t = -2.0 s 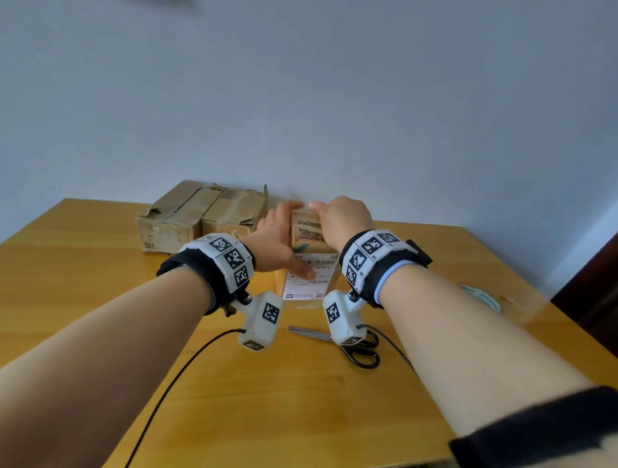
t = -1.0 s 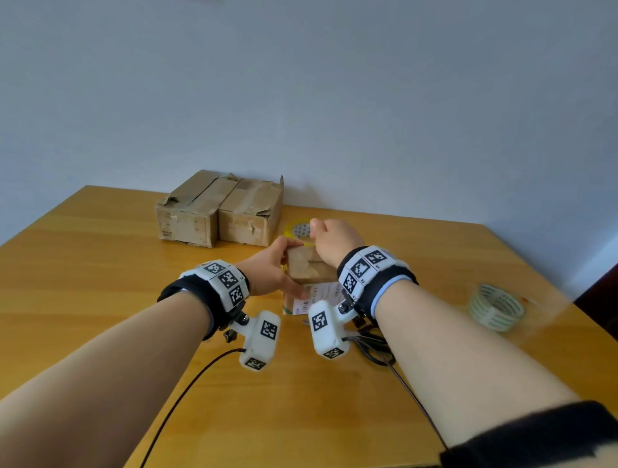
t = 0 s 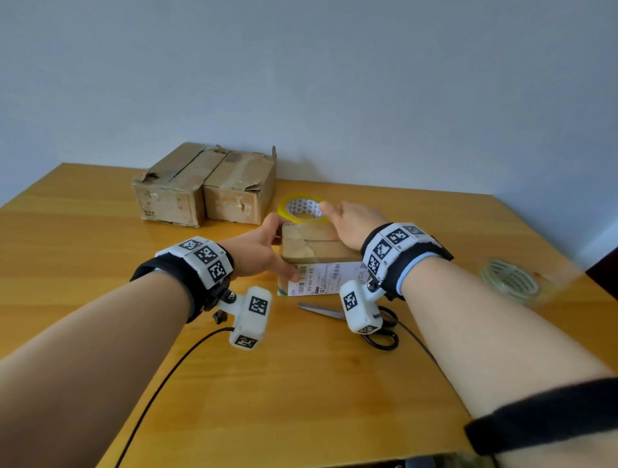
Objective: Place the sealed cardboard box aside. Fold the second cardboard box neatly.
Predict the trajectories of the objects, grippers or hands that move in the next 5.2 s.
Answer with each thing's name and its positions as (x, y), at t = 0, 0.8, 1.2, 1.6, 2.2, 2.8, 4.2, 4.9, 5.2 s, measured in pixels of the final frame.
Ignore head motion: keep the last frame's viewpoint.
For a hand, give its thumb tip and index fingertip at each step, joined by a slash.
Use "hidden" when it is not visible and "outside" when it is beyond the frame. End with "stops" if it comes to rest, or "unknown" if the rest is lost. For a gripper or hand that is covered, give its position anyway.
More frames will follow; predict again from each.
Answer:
small cardboard box with white label: (321, 261) (348, 256) (363, 203) (397, 211) (353, 185) (345, 175) stops
plain cardboard box with torn flap: (240, 186) (240, 186) (240, 186) (240, 186) (240, 186) (240, 186) (306, 203) stops
yellow tape roll: (303, 211) (303, 211) (303, 211) (303, 211) (303, 211) (303, 211) (361, 225) (364, 218) (364, 218)
left hand: (299, 281)/(296, 234) (300, 268)/(296, 214) (280, 160)/(302, 210) (311, 199)/(314, 225) (297, 211)/(296, 215) (290, 188)/(294, 192) (294, 210)/(289, 205) (291, 214)/(293, 209) (292, 216)/(293, 212)
right hand: (321, 200)/(342, 221) (398, 193)/(372, 221) (380, 191)/(374, 211) (427, 205)/(426, 234) (380, 204)/(399, 208) (332, 189)/(323, 198) (358, 244)/(363, 234) (296, 211)/(301, 207) (297, 211)/(297, 210)

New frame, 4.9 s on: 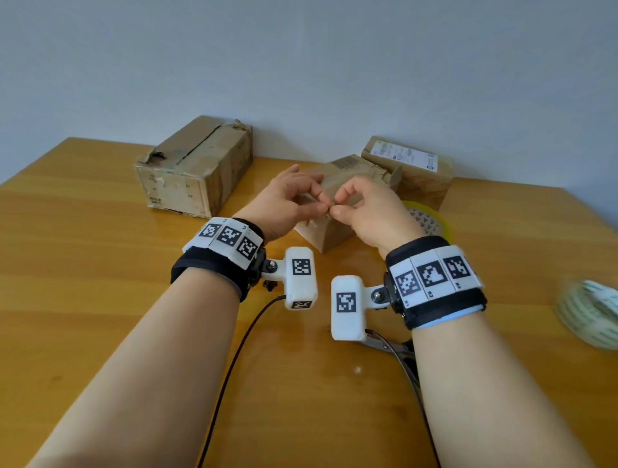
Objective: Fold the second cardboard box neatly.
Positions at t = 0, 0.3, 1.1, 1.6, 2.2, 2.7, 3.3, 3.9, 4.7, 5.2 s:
yellow tape roll: (423, 225) (423, 225) (423, 225) (423, 225) (416, 230) (422, 171) (400, 165) (395, 157) (412, 134) (415, 116)
left hand: (323, 210)/(326, 203) (323, 211)/(326, 206) (331, 211)/(329, 207) (333, 208)/(344, 199) (340, 175)/(350, 171) (366, 196)/(374, 170) (370, 171)/(357, 144) (357, 157)/(346, 159) (337, 160)/(341, 168) (360, 154)/(363, 151)
right hand: (330, 205)/(336, 201) (331, 206)/(331, 205) (356, 217)/(332, 201) (409, 213)/(392, 201) (391, 236)/(402, 233) (426, 138)/(414, 147) (385, 164)/(375, 146) (368, 185)/(378, 132) (380, 179)/(388, 113) (376, 162)/(389, 115)

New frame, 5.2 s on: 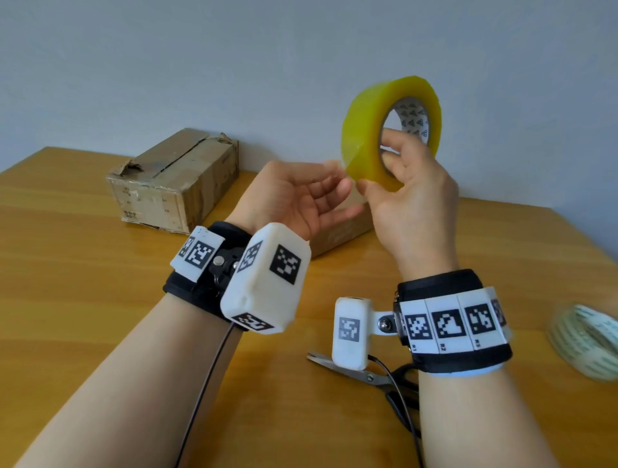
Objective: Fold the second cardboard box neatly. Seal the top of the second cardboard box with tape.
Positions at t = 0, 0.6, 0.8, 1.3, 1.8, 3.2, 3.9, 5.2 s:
yellow tape roll: (392, 133) (380, 168) (384, 202) (377, 248) (365, 263) (370, 271) (368, 260) (369, 250)
left hand: (341, 171)/(345, 168) (312, 182)/(326, 176) (320, 187)/(328, 188) (312, 245)/(306, 243) (322, 212)/(326, 215) (320, 206)/(321, 224) (336, 191)/(335, 204) (319, 181)/(313, 195)
right hand: (359, 179)/(372, 132) (383, 169)/(439, 108) (383, 188)/(390, 150) (353, 249)/(361, 230) (330, 252)/(324, 211) (347, 209)/(340, 222) (337, 195)/(343, 211) (346, 234)/(365, 208)

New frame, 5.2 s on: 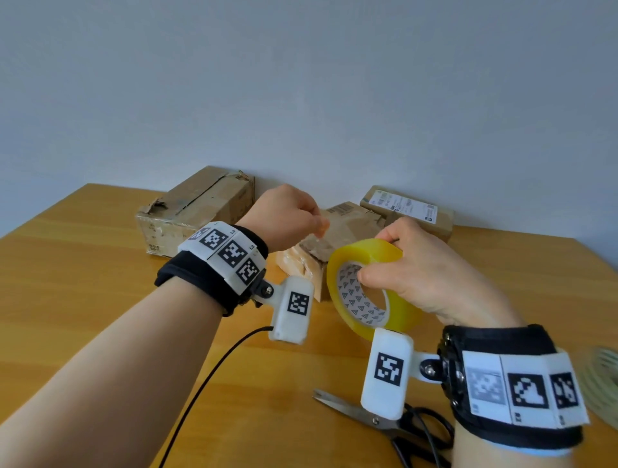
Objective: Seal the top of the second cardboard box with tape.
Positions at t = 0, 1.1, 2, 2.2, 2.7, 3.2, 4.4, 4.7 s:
plain cardboard box with torn flap: (333, 241) (333, 241) (333, 241) (333, 241) (338, 246) (336, 243) (340, 270) (343, 269)
yellow tape roll: (375, 290) (378, 301) (380, 305) (380, 304) (378, 304) (372, 299) (349, 207) (356, 211)
left hand: (327, 220)/(321, 234) (315, 232)/(309, 244) (310, 240)/(326, 250) (305, 237)/(324, 246) (328, 287)/(346, 238) (323, 272)/(345, 234) (347, 271)/(334, 217) (340, 265)/(336, 225)
right hand: (352, 274)/(370, 247) (349, 284)/(360, 253) (349, 287)/(360, 256) (349, 287)/(359, 257) (349, 284)/(360, 254) (344, 292)/(353, 248) (349, 215)/(372, 161) (357, 210)/(376, 164)

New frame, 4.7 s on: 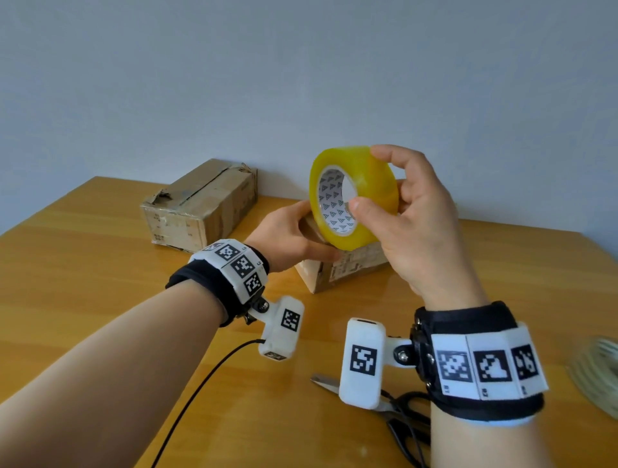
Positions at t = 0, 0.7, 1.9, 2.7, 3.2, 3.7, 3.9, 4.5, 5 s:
plain cardboard box with torn flap: (340, 255) (321, 254) (330, 237) (310, 250) (304, 255) (320, 262) (317, 267) stops
yellow tape roll: (353, 198) (365, 214) (379, 196) (379, 193) (376, 191) (370, 188) stops
black-handled scissors: (388, 406) (388, 406) (388, 406) (378, 387) (409, 368) (425, 351) (428, 299) (412, 269) (382, 261)
left hand: (339, 254)/(335, 215) (339, 243)/(342, 210) (352, 245)/(336, 216) (299, 231)/(319, 223) (311, 227)/(321, 204) (323, 242)/(324, 205) (323, 240)/(348, 179) (344, 212)/(346, 196) (339, 219)/(348, 200)
right hand: (354, 197)/(372, 152) (368, 211)/(388, 163) (414, 336)/(411, 336) (404, 399)/(401, 378) (404, 367)/(413, 353) (443, 371)/(425, 347) (432, 326)/(423, 300) (399, 300)/(411, 268) (368, 285)/(378, 255)

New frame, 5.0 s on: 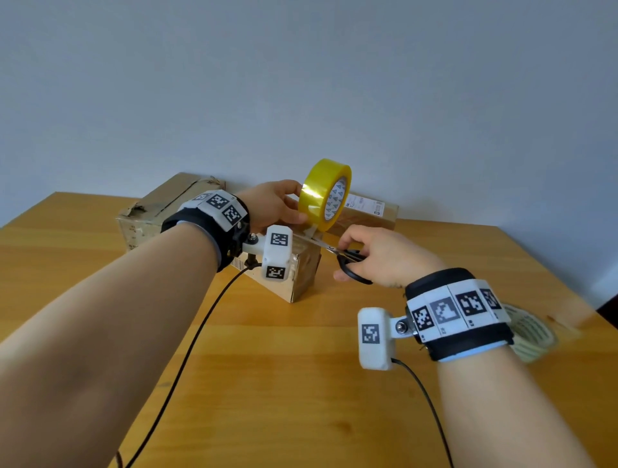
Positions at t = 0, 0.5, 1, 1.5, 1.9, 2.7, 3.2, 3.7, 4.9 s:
plain cardboard box with torn flap: (287, 258) (287, 258) (287, 258) (287, 258) (287, 258) (287, 258) (287, 258) (287, 258) (258, 255)
yellow tape roll: (324, 195) (314, 188) (300, 183) (297, 181) (295, 180) (322, 195) (324, 161) (327, 159) hidden
black-handled scissors: (338, 253) (339, 251) (360, 288) (345, 297) stops
left hand: (302, 222)/(309, 206) (303, 211)/(305, 197) (297, 207)/(296, 196) (296, 204)/(295, 193) (292, 202)/(292, 190) (300, 160)/(320, 200) (340, 164)/(331, 172) (318, 152)/(327, 157) (211, 255)/(207, 208)
right hand: (329, 274)/(336, 250) (338, 270)/(339, 250) (366, 297)/(366, 287) (342, 258)/(347, 253) (305, 224)/(309, 230) (347, 179)/(350, 193) (359, 177)/(354, 196) (346, 204)/(359, 151) (283, 248)/(303, 211)

